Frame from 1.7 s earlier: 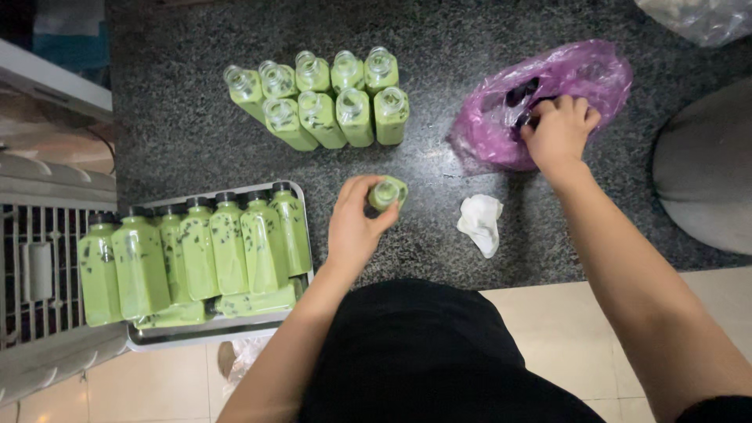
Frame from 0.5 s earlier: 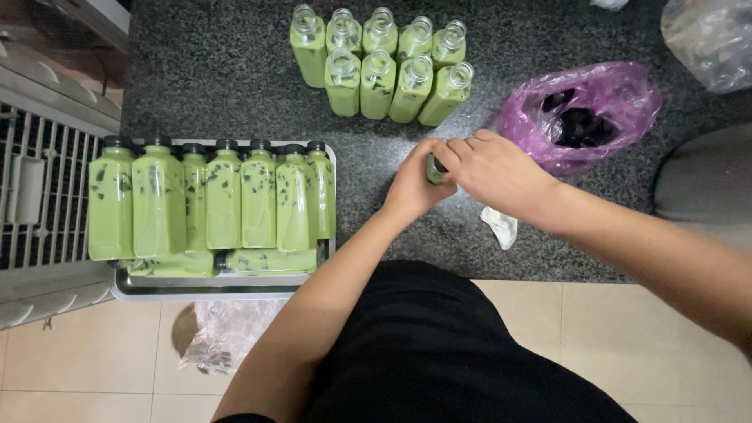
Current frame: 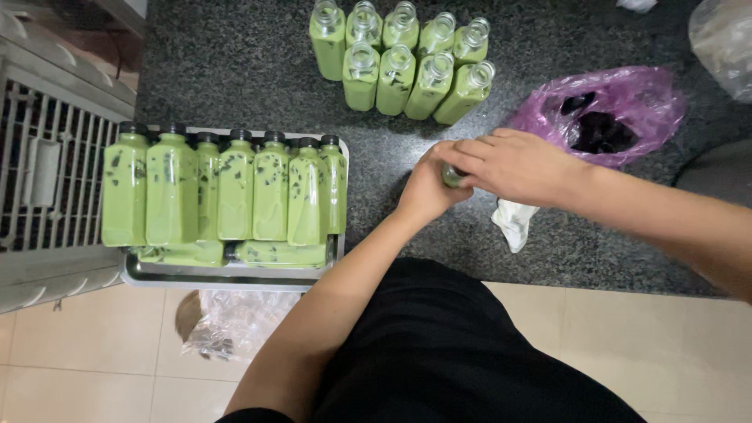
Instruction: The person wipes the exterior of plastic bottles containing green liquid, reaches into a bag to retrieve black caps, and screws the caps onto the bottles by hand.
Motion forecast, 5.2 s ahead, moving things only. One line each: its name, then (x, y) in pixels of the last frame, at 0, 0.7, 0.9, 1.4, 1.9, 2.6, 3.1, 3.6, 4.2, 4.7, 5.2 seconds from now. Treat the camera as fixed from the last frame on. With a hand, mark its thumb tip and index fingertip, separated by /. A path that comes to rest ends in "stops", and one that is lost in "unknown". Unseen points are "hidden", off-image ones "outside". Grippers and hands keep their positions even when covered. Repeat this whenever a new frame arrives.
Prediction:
plastic bottle of green drink: (450, 176) (457, 171) (455, 169) (456, 171) (467, 177) (469, 213) (490, 186) (487, 221) (468, 252) (490, 208) (427, 202)
black bottle cap: (460, 166) (466, 168) (463, 165) (467, 169) (491, 165) (511, 191) (521, 162) (528, 190) (537, 231) (483, 175) (444, 135)
left hand: (472, 188)/(462, 149) (477, 189)/(465, 149) (478, 183)/(461, 147) (480, 192)/(464, 147) (491, 196)/(480, 152) (506, 241)/(511, 186) (524, 215)/(514, 167) (541, 240)/(536, 193) (512, 279)/(532, 251) (540, 236)/(536, 190) (475, 173)/(436, 148)
right hand: (469, 187)/(443, 150) (473, 181)/(467, 154) (472, 182)/(492, 161) (465, 187)/(475, 157) (477, 182)/(473, 152) (505, 213)/(510, 174) (525, 177)/(521, 162) (524, 190)/(556, 176) (537, 242)/(541, 207) (536, 176)/(542, 183) (507, 151)/(484, 179)

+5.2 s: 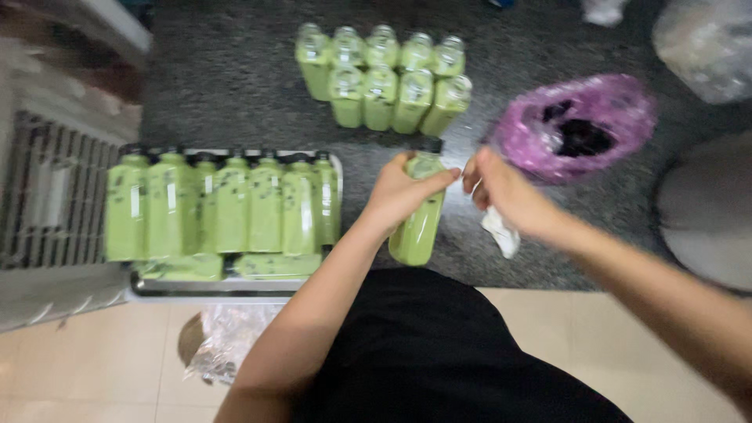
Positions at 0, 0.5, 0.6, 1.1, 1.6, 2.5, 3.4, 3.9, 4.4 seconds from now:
plastic bottle of green drink: (418, 209) (281, 193) (240, 189) (221, 190) (219, 213) stops
plastic bottle of green drink: (347, 98) (347, 98) (347, 98) (347, 98) (358, 92) (468, 167) (446, 176) stops
black bottle cap: (430, 146) (268, 132) (235, 136) (224, 147) (223, 156) stops
black bottle cap: hidden hidden hidden hidden hidden (562, 113) (458, 167) (455, 171) (456, 161)
left hand: (458, 175)/(423, 157) (273, 193)/(235, 170) (242, 198)/(204, 176) (252, 193)/(226, 161) (370, 92)/(344, 73) (457, 186)/(452, 158) (466, 196)/(454, 159) (471, 195)/(454, 164) (477, 188)/(456, 160)
right hand: (487, 154)/(469, 183) (297, 240)/(300, 201) (291, 233)/(293, 196) (371, 205)/(364, 199) (473, 181)/(465, 177) (554, 122)/(571, 106) (463, 184)/(458, 148) (455, 189)/(458, 156) (444, 162)/(473, 156)

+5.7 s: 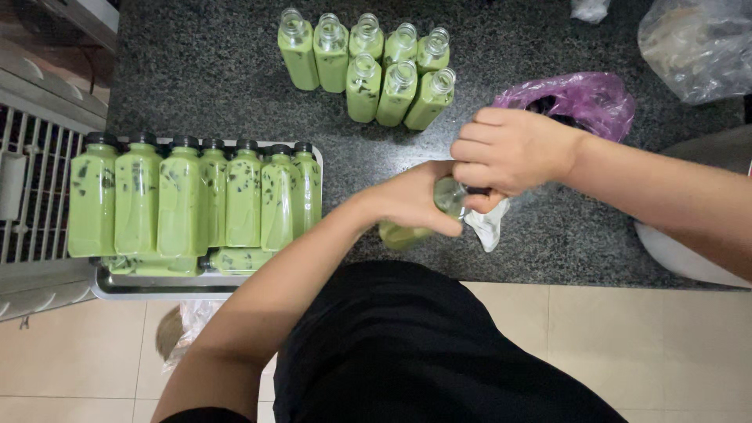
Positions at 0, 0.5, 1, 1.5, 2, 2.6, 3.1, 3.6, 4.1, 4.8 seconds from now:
plastic bottle of green drink: (429, 211) (452, 180) (448, 253) (452, 210) (470, 188) (441, 252) (460, 186) (354, 193) (242, 183) (221, 204)
black bottle cap: (476, 188) (477, 150) (484, 160) (491, 170) (489, 166) hidden hidden (323, 134) (233, 132) (223, 142)
left hand: (458, 229)/(469, 188) (475, 205)/(461, 163) (479, 266)/(504, 249) (490, 222)/(490, 184) (493, 217)/(480, 176) (476, 256)/(492, 242) (481, 210)/(466, 174) (348, 144)/(334, 143) (253, 193)/(185, 163) (367, 114)/(345, 85)
right hand: (462, 195)/(472, 167) (462, 152)/(488, 157) (502, 235)/(502, 205) (477, 173)/(500, 181) (475, 169)/(501, 185) (485, 217)/(496, 198) (471, 161)/(474, 173) (355, 217)/(363, 179) (292, 222)/(291, 184) (430, 172)/(425, 167)

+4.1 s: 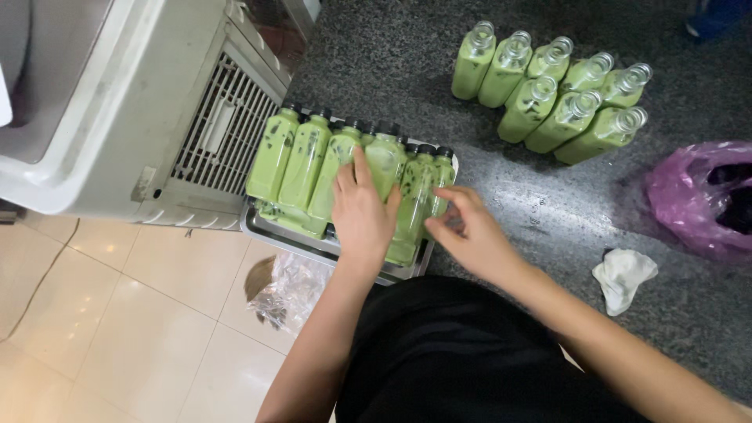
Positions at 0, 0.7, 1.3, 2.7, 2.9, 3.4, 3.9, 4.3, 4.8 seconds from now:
plastic bottle of green drink: (382, 176) (359, 187) stops
plastic bottle of green drink: (526, 110) (526, 110) (546, 150) (548, 203) (548, 201) (548, 203) (554, 199) (541, 242) (590, 223)
black bottle cap: hidden hidden hidden (563, 200) (562, 196) (560, 199) (564, 192) (584, 201) (614, 216)
left hand: (398, 188)/(354, 148) (529, 143)/(516, 110) (562, 155)/(545, 129) (569, 227)/(566, 189) (570, 228)/(564, 188) (568, 231)/(568, 185) (580, 224)/(571, 190) (565, 262)/(581, 236) (612, 254)/(607, 221)
right hand: (428, 224)/(434, 190) (573, 216)/(567, 210) (740, 203)/outside (572, 221)/(570, 186) (560, 216)/(576, 188) (552, 210)/(579, 186) (554, 189)/(590, 210) (585, 253)/(576, 224) (607, 211)/(625, 213)

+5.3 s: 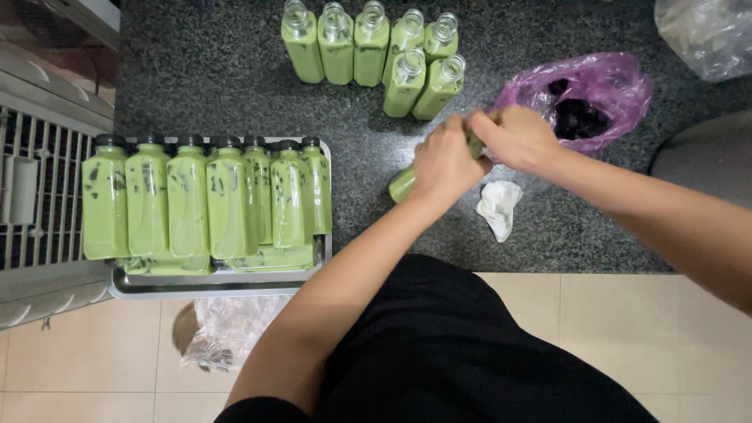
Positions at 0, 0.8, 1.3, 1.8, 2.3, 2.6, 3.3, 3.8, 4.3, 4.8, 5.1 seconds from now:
plastic bottle of green drink: (432, 165) (291, 182) (272, 189) (279, 194) stops
plastic bottle of green drink: (404, 83) (404, 83) (404, 83) (404, 83) (413, 87) (412, 103) (407, 149) (410, 149) stops
black bottle cap: (404, 145) (287, 124) (267, 134) (276, 134) stops
black bottle cap: hidden hidden hidden hidden hidden hidden hidden (458, 133) (419, 147) (415, 146) (418, 141)
left hand: (488, 161)/(463, 131) (311, 194)/(247, 164) (292, 195)/(248, 166) (393, 162)/(380, 129) (445, 101)/(404, 63) (435, 117)/(408, 81) (425, 168)/(404, 133) stops
right hand: (479, 121)/(491, 144) (326, 234)/(323, 194) (395, 185)/(389, 177) (502, 151)/(495, 146) (586, 133)/(581, 119) (567, 131)/(568, 124) (568, 113)/(575, 109) (453, 129)/(456, 119) (426, 164)/(415, 117) (426, 160)/(411, 133) (441, 149)/(408, 137)

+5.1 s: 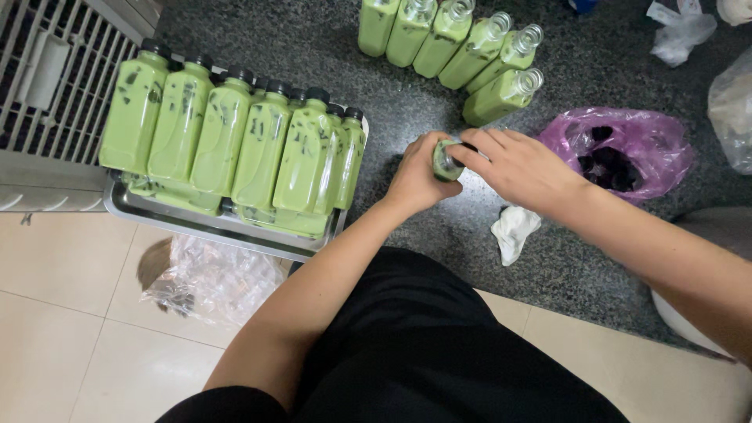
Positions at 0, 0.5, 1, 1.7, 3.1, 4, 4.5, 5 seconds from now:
plastic bottle of green drink: (447, 161) (444, 163) (444, 165) (451, 169) (493, 241) (478, 260) (526, 197) (511, 189)
black bottle cap: (463, 153) (456, 158) (456, 161) (468, 154) (558, 208) (562, 256) hidden hidden
left hand: (456, 187)/(449, 143) (459, 186)/(446, 141) (458, 189)/(454, 149) (479, 192)/(458, 153) (536, 270)/(552, 220) (532, 282)/(547, 259) (560, 229)/(558, 184) (536, 211)/(510, 164)
right hand: (483, 168)/(455, 146) (456, 174)/(469, 145) (451, 173)/(482, 148) (455, 149)/(486, 155) (556, 216)/(572, 189) (554, 260)/(571, 226) (559, 184)/(563, 187) (528, 155)/(536, 190)

